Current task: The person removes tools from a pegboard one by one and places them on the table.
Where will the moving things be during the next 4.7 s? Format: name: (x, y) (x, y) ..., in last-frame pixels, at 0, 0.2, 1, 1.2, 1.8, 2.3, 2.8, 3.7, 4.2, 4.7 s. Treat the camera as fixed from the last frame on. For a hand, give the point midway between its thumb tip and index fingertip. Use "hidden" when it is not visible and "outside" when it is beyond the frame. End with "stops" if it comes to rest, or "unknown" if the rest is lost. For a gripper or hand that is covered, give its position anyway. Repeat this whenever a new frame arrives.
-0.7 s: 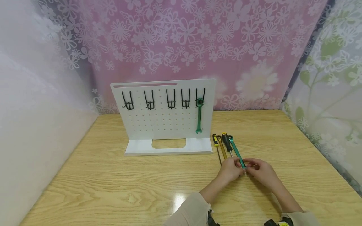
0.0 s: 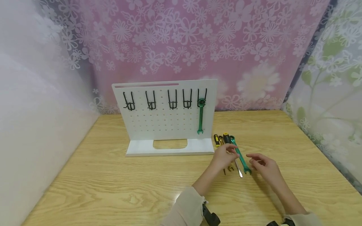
green combination wrench: (201, 116) (201, 116) (201, 116) (201, 116) (201, 118) (203, 120) (205, 122) (208, 126) (220, 127) (236, 131)
left hand: (241, 151) (235, 147) (207, 127) (204, 122) (204, 120) (206, 121) (208, 122) (212, 127) (223, 127) (239, 130)
right hand: (252, 156) (250, 155) (231, 137) (220, 131) (207, 127) (208, 134) (209, 137) (213, 142) (224, 144) (243, 146)

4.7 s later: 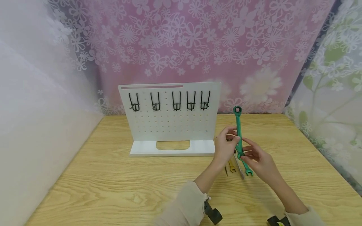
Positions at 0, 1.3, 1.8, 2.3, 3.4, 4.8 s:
green combination wrench: (239, 132) (249, 143) (250, 146) (250, 149) (249, 152) (249, 156)
left hand: (242, 132) (255, 152) (255, 154) (256, 155) (256, 157) (257, 161)
right hand: (245, 147) (258, 156) (259, 158) (260, 159) (260, 160) (260, 164)

